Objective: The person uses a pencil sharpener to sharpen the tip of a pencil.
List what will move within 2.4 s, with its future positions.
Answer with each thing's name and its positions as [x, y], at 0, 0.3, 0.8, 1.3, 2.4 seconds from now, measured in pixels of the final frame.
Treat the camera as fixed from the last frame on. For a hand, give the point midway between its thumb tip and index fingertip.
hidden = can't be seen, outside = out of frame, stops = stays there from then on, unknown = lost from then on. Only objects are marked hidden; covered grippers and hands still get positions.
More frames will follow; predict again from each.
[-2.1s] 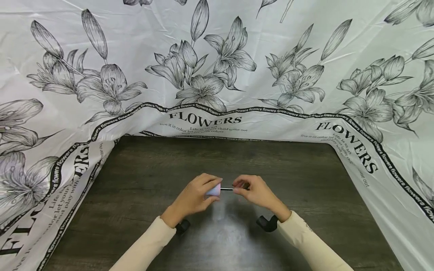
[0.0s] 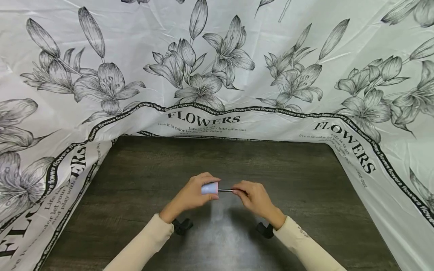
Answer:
lavender and pink pencil sharpener: [208, 188] [210, 193] [198, 184] [200, 184] [204, 188]
black pencil: [233, 190] [234, 194] [243, 187] [248, 184] [256, 199]
left hand: [216, 192] [215, 196] [199, 186] [200, 183] [204, 187]
right hand: [225, 193] [227, 195] [241, 189] [246, 189] [252, 200]

